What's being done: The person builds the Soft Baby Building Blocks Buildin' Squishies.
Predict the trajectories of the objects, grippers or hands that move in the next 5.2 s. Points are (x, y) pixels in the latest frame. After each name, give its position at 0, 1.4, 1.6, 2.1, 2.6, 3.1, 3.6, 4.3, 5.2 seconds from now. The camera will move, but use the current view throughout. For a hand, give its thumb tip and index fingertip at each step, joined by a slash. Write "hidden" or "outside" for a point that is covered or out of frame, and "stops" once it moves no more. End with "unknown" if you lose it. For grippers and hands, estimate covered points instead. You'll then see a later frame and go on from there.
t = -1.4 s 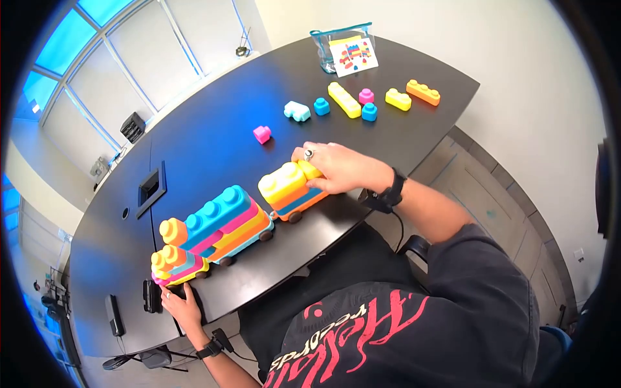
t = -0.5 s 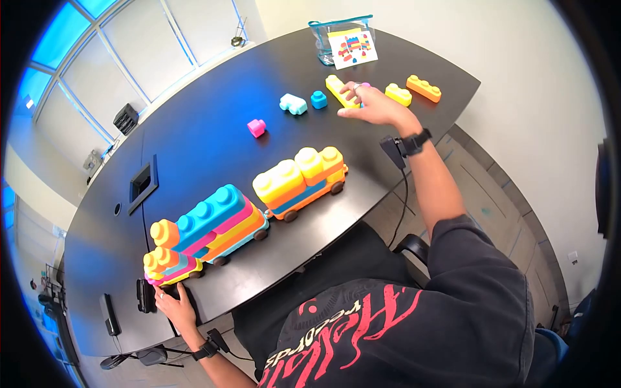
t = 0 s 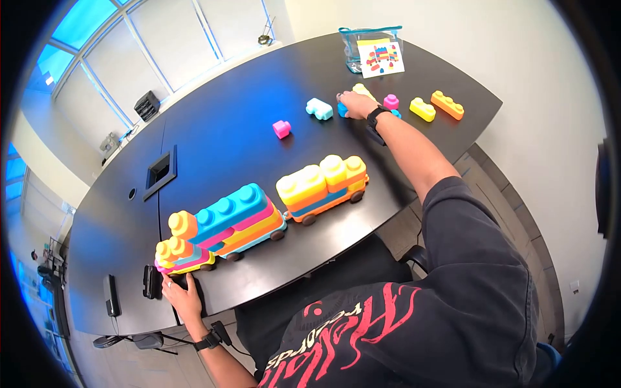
small blue block: (343, 109) (354, 165) stops
long yellow block: (366, 96) (368, 103) (364, 99) (316, 151) (311, 161) (315, 166) (318, 164) (317, 171) (317, 171)
light blue car-shaped block: (319, 109) (319, 109) (319, 109) (319, 109) (319, 109) (319, 109) (319, 109) (319, 109) (307, 155)
right hand: (346, 113)/(339, 98) (367, 107)/(375, 92) (364, 106)/(370, 93) (346, 150)/(318, 130) (347, 160)/(316, 148) (331, 183)/(316, 152) (299, 213)/(274, 170) (313, 110)/(304, 92) (316, 162)/(286, 141)

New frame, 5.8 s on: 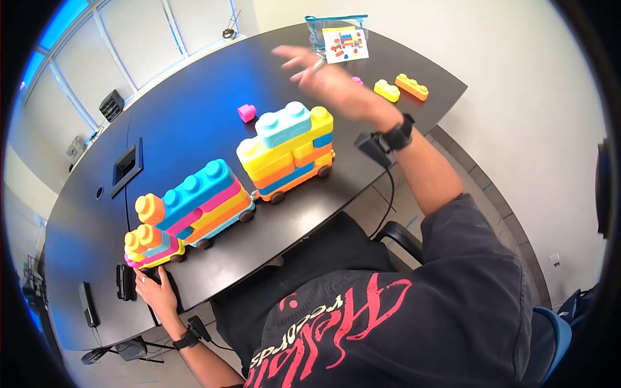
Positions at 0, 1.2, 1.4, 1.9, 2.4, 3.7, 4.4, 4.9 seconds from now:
small pink block: (246, 113) (246, 113) (246, 113) (246, 113) (246, 113) (312, 107) stops
small pink block: (357, 81) (357, 81) (357, 81) (357, 81) (357, 81) (357, 81) (352, 85) (385, 75)
right hand: (292, 86)/(279, 53) (312, 132)/(304, 95) (319, 130)/(306, 95) (320, 113)/(318, 88) (320, 110)/(315, 88) (318, 108)/(294, 87) (353, 81)/(349, 76) (385, 73)/(386, 67)

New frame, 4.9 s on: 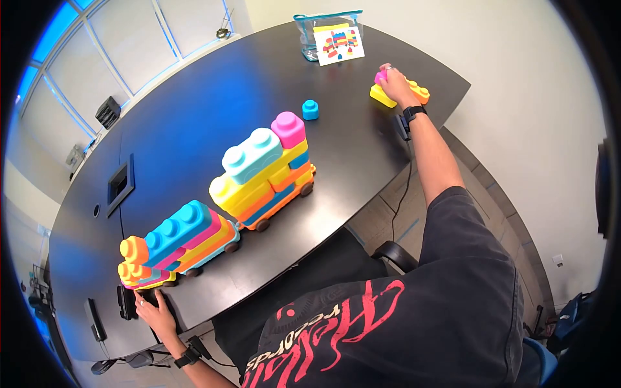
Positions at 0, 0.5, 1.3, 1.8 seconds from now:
toy block train: (202, 242) (202, 242) (198, 212) (194, 180)
small yellow block: (279, 177) (279, 177) (274, 198) (263, 176)
small blue block: (299, 161) (299, 161) (301, 200) (288, 181)
long yellow block: (262, 175) (262, 175) (256, 190) (249, 166)
light blue car-shaped block: (252, 155) (252, 155) (247, 170) (240, 145)
small pink block: (288, 129) (288, 129) (310, 156) (290, 135)
left hand: (155, 290)/(133, 287) (152, 288)/(123, 291) (167, 261)/(131, 240) (158, 227)/(132, 204)
right hand: (382, 76)/(382, 67) (356, 85)/(364, 56) (285, 196)/(297, 166) (279, 190)/(287, 153)

